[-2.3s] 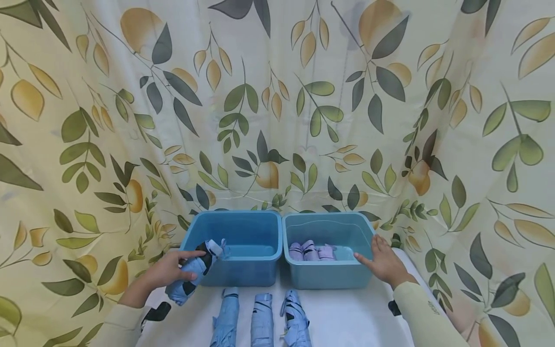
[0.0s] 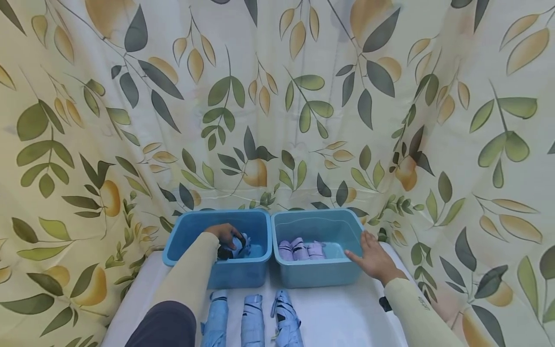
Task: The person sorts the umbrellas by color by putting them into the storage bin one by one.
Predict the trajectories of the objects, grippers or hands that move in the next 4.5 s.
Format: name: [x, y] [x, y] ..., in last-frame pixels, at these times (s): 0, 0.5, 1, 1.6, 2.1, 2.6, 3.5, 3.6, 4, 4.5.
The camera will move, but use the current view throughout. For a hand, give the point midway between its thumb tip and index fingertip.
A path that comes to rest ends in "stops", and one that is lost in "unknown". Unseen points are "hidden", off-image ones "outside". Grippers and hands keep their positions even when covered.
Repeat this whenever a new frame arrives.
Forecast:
blue folded umbrella with black patches: [236, 245] [236, 251] [236, 252] [240, 251] [252, 251] stops
left hand: [249, 244] [247, 249] [243, 252] [245, 255] [259, 257] [259, 246] [247, 239] [246, 241] [235, 252] [225, 283]

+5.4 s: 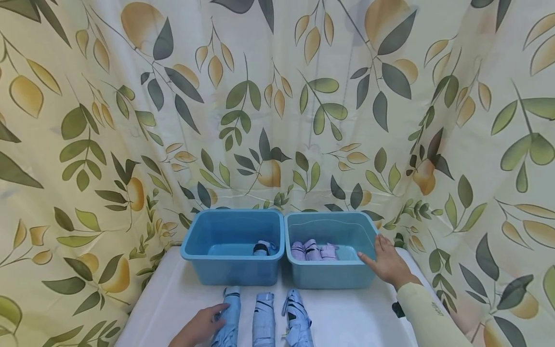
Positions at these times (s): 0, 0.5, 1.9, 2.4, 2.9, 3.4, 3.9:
blue folded umbrella: [228, 319] [233, 318] [221, 272] [218, 241] [219, 233] [224, 232] [232, 239]
left hand: [239, 315] [251, 311] [237, 269] [235, 239] [236, 229] [241, 231] [247, 241]

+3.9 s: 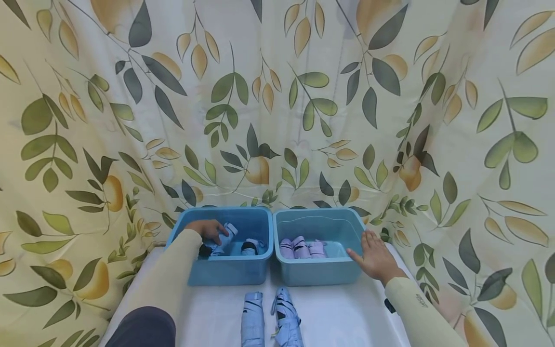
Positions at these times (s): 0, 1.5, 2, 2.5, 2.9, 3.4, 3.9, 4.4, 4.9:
blue folded umbrella: [219, 239] [226, 248] [227, 248] [232, 247] stops
left hand: [235, 240] [233, 253] [234, 250] [241, 254] [247, 252] [249, 227] [247, 237] [242, 263] [247, 298]

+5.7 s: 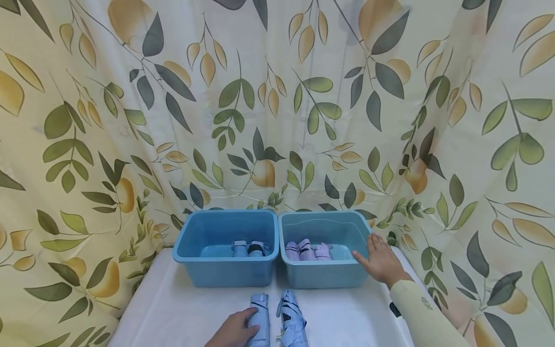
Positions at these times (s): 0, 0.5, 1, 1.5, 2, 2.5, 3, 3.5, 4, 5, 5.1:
pale blue folded umbrella with dark stripes: [259, 321] [261, 322] [263, 321] [245, 316] [230, 299] [222, 258] [217, 232] [218, 233] [221, 239] [226, 250] [226, 250]
left hand: [271, 320] [276, 317] [276, 315] [261, 312] [247, 297] [237, 257] [231, 228] [234, 230] [233, 240] [234, 251] [234, 252]

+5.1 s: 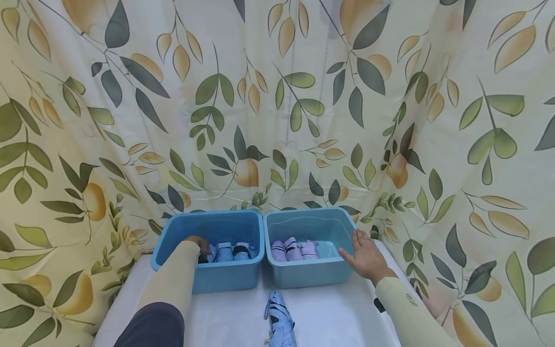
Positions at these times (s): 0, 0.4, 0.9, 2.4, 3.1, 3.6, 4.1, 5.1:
left hand: [218, 255] [216, 255] [217, 256] [230, 237] [245, 255] [265, 285] [273, 305] [294, 302]

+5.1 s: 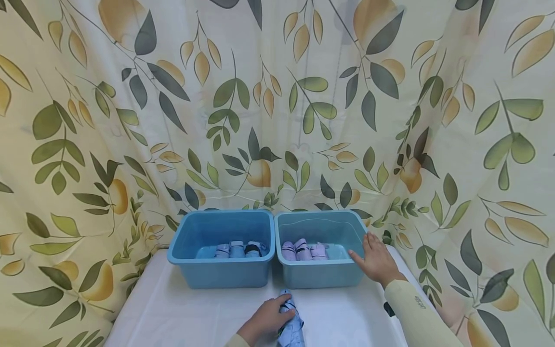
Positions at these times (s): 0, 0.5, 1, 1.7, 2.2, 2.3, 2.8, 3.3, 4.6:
blue folded umbrella with black streaks: [290, 320] [289, 321] [278, 313] [244, 278] [216, 242] [212, 236] [206, 224] [204, 235] [209, 250]
left hand: [303, 302] [304, 303] [300, 299] [265, 266] [236, 229] [232, 222] [226, 213] [224, 227] [218, 242]

